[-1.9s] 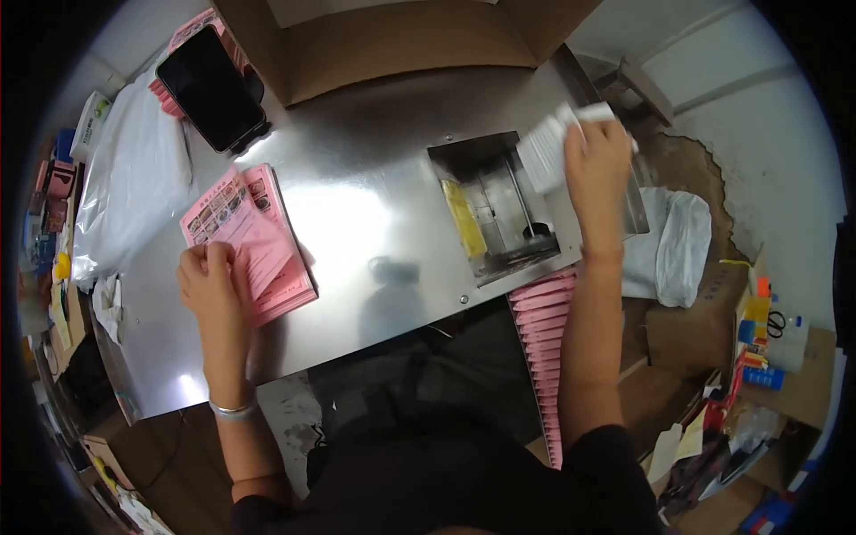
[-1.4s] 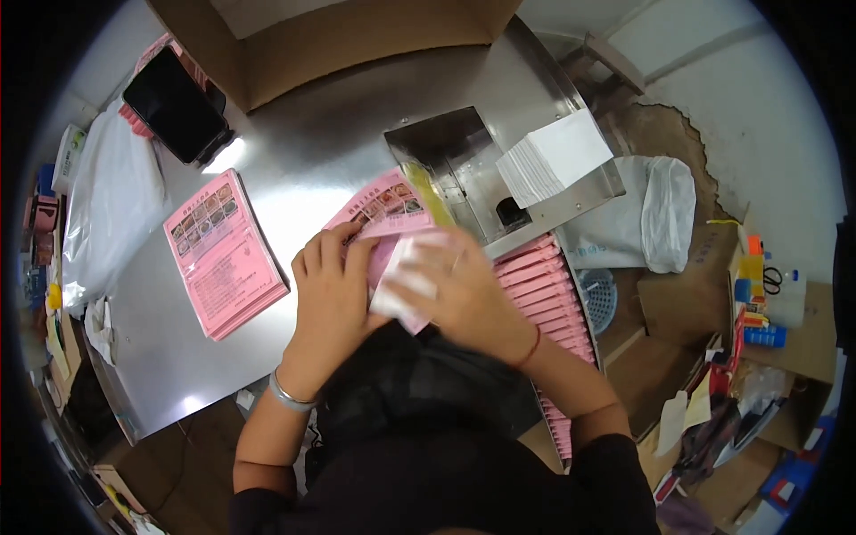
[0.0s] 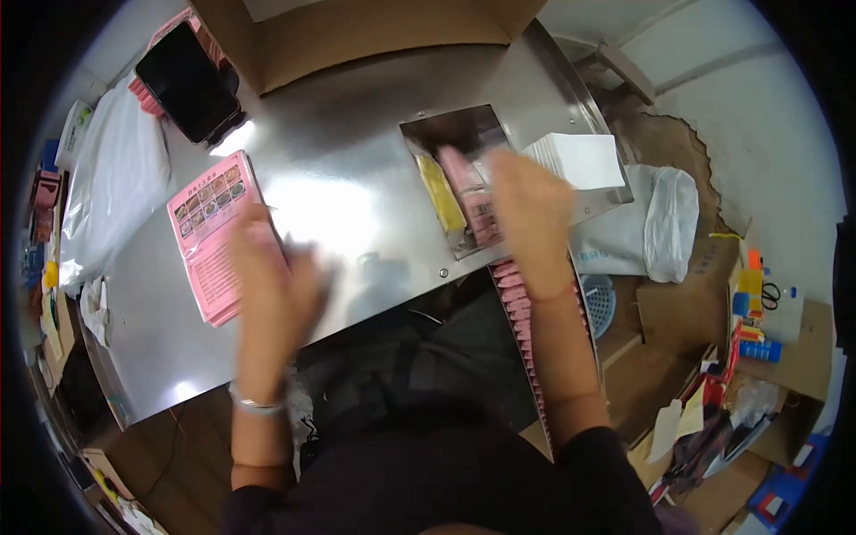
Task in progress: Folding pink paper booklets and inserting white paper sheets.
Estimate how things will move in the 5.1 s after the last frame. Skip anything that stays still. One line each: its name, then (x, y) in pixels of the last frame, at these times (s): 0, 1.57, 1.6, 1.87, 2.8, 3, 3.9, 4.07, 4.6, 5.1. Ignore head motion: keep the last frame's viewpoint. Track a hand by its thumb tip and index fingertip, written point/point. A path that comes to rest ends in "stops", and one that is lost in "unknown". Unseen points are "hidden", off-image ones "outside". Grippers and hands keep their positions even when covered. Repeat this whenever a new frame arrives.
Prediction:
pink printed paper sleeve: (223, 234) (425, 232) (426, 234) (433, 180) hidden hidden hidden hidden hidden hidden
pink printed paper sleeve: hidden (227, 237) (227, 237) (227, 237) (396, 237) (402, 226) (419, 237) (420, 239) (411, 230) (403, 224)
folded white paper sheet: hidden hidden hidden hidden (401, 287) (405, 234) hidden hidden (407, 226) hidden
left hand: (312, 245)/(280, 215) (398, 270)/(412, 226) (388, 258)/(410, 212) (452, 288)/(485, 240) (371, 272)/(367, 236) (392, 275)/(369, 242) (398, 277)/(385, 235) (396, 288)/(396, 253) (393, 277)/(402, 245) (420, 270)/(392, 236)
right hand: (488, 164)/(495, 152) (485, 256)/(473, 229) (439, 289)/(422, 264) (449, 199)/(448, 193) (408, 315)/(376, 297) (426, 244)/(405, 212) (573, 200)/(577, 178) (575, 203)/(574, 175) (539, 202)/(542, 180) (550, 202)/(556, 181)

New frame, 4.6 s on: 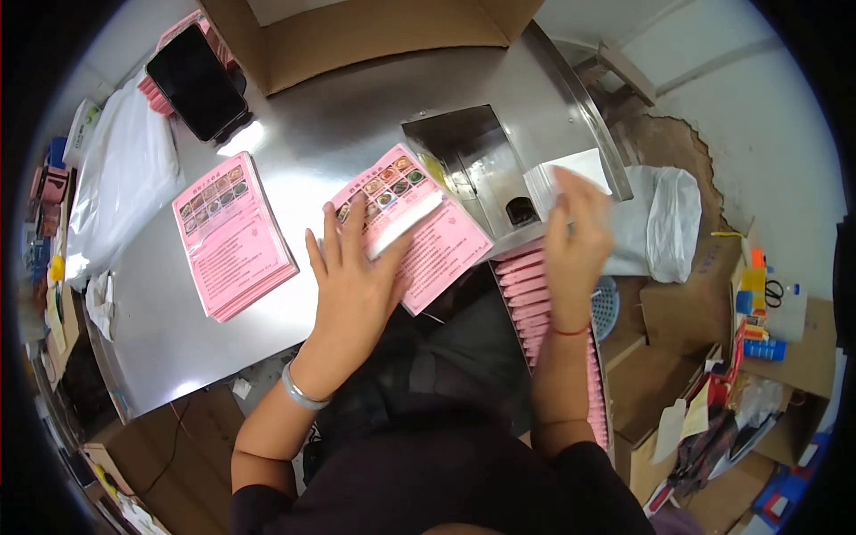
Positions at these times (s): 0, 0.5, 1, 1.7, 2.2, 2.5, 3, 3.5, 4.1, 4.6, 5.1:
pink printed paper sleeve: (409, 229) (402, 223) (424, 255) (425, 226) (461, 188) (461, 188) hidden hidden hidden hidden hidden
pink printed paper sleeve: (233, 234) (233, 234) (233, 234) (233, 234) (233, 234) (269, 217) (396, 234) (394, 227) (422, 234) (428, 242) (459, 183)
folded white paper sheet: hidden hidden (528, 201) (442, 242) hidden hidden hidden hidden hidden hidden hidden
folded white paper sheet: hidden hidden hidden hidden hidden hidden hidden hidden (553, 169) (413, 292) hidden
left hand: (392, 275)/(400, 242) (419, 268)/(390, 234) (399, 279)/(400, 243) (397, 269)/(404, 220) (267, 238)/(232, 200) (269, 238)/(256, 230) (377, 280)/(366, 241) (430, 248)/(404, 197) (395, 270)/(396, 233) (389, 274)/(402, 221) (226, 255)/(196, 228)
right hand: (535, 199)/(537, 177) (546, 199)/(551, 178) (549, 208)/(544, 176) (459, 261)/(440, 225) (502, 182)/(503, 165) (541, 188)/(546, 168) (408, 254)/(393, 231) (538, 188)/(546, 165) (546, 175)/(554, 160) (409, 323)/(393, 300) (529, 172)/(532, 161)

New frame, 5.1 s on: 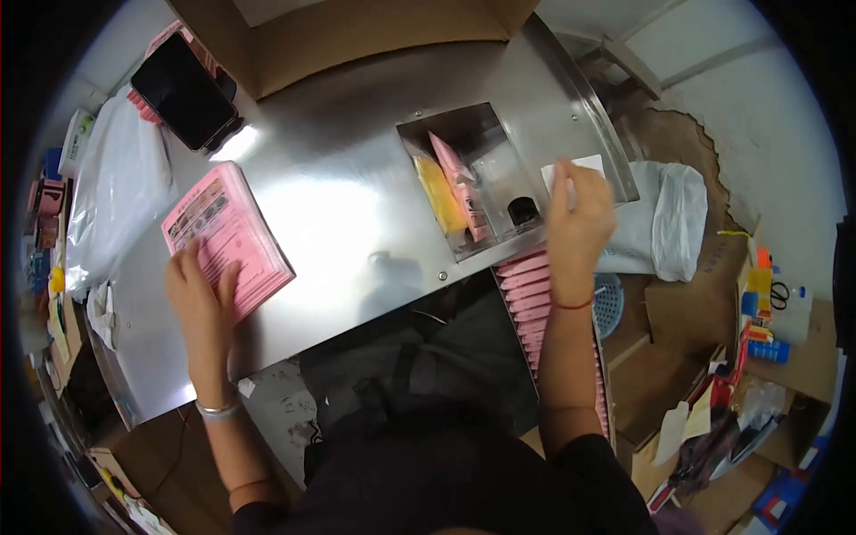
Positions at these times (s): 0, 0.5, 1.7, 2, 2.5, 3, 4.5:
pink printed paper sleeve: (226, 241) (398, 237) (371, 236) stops
long stack of white paper sheets: hidden hidden outside outside outside (620, 147) (643, 207)
folded white paper sheet: hidden (570, 184) (365, 229) stops
left hand: (225, 262)/(194, 236) (406, 264)/(390, 242) (330, 21)/(261, 1) outside outside (533, 100)/(504, 16) (586, 238)/(603, 173)
right hand: (531, 174)/(533, 163) (557, 196)/(558, 178) (472, 25)/(464, 23) outside outside (641, 251)/(681, 251) (620, 250)/(657, 255)

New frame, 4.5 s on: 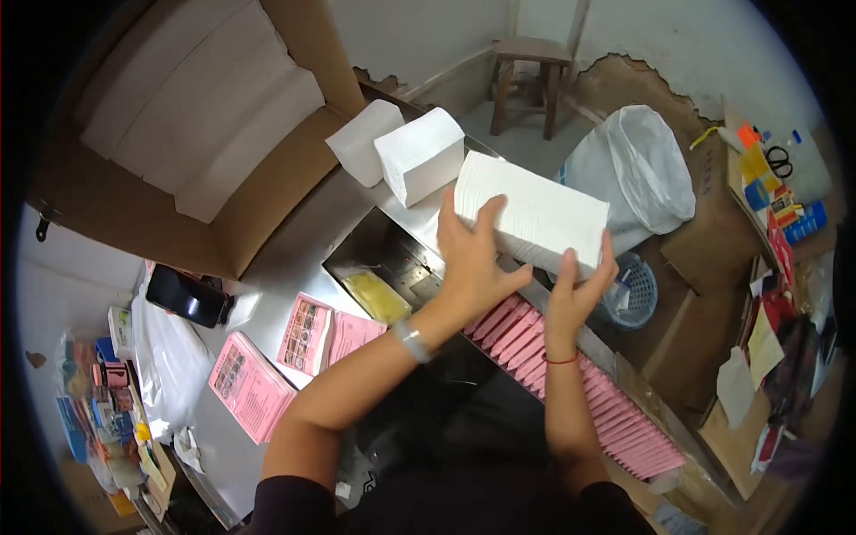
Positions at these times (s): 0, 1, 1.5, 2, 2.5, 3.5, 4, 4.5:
pink printed paper sleeve: (332, 341) (334, 344) (383, 337) (385, 277) (409, 263) hidden hidden hidden
pink printed paper sleeve: (249, 387) (249, 387) (249, 387) (249, 387) (264, 373) (368, 339) (386, 335) (386, 286)
long stack of white paper sheets: (531, 211) (447, 229) (423, 255) stops
folded white paper sheet: hidden hidden hidden hidden hidden (465, 218) (443, 261) hidden
left hand: (522, 261)/(496, 199) (349, 368)/(343, 344) (396, 377)/(375, 342) (419, 379)/(415, 349) (271, 387)/(250, 374) (382, 369)/(365, 337) (390, 369)/(370, 335) (349, 372)/(316, 340)
right hand: (560, 253)/(604, 232) (469, 239)/(472, 214) (482, 220)/(472, 191) (384, 297)/(382, 285) (464, 240)/(465, 221) (458, 248)/(460, 226) (453, 271)/(436, 246) (406, 271)/(409, 257)

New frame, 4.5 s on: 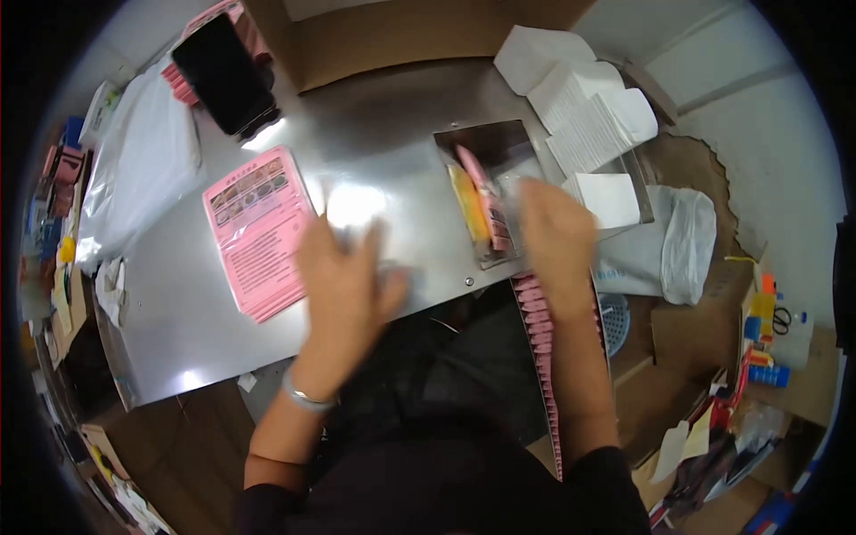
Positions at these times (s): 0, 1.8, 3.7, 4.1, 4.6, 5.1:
pink printed paper sleeve: (262, 231) (424, 198) hidden hidden hidden hidden
pink printed paper sleeve: hidden (251, 258) (460, 251) (433, 238) (438, 231) (481, 208)
folded white paper sheet: hidden hidden (599, 198) (422, 246) hidden hidden
folded white paper sheet: hidden hidden hidden hidden (591, 198) (481, 261)
left hand: (386, 270)/(373, 213) (478, 224)/(442, 204) (459, 282)/(451, 251) (424, 283)/(413, 261) (458, 261)/(436, 211) (460, 268)/(455, 231)
right hand: (520, 197)/(524, 186) (148, 180)/(203, 91) (593, 212)/(606, 186) (447, 242)/(435, 219) (574, 212)/(582, 194) (501, 257)/(502, 232)

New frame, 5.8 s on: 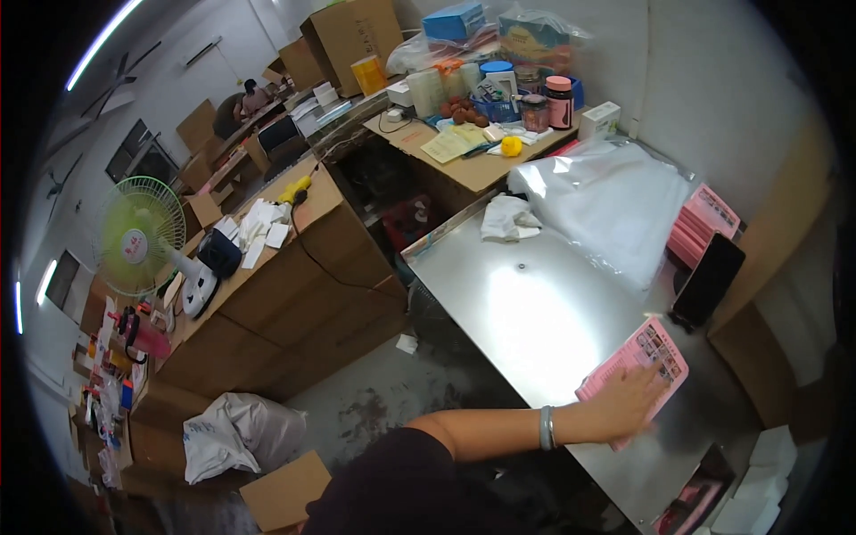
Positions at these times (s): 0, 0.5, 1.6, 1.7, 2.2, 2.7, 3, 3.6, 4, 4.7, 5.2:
pink printed paper sleeve: (637, 377) (663, 488) (660, 499) (671, 490) (691, 502) (691, 502) (691, 502) hidden hidden hidden hidden
pink printed paper sleeve: hidden (631, 372) (631, 372) (631, 372) (631, 372) (631, 372) (633, 365) (618, 359) (646, 494) (653, 474) (645, 495)
leaning stack of white paper sheets: (747, 518) (747, 518) (747, 518) (747, 518) (747, 518) (747, 518) (747, 518) (749, 514) (745, 516) (744, 513) (728, 528)
left hand: (642, 422)/(659, 382) (637, 515)/(643, 498) (623, 519)/(648, 497) (633, 501)/(659, 482) (625, 474)/(661, 439) (583, 421)/(630, 388) (599, 417)/(632, 388) (606, 375)/(618, 354) (621, 508)/(638, 492) (617, 488)/(644, 481) (611, 503)/(640, 481)
right hand: outside outside outside (646, 528)/(665, 511) (691, 520)/(701, 519) unknown

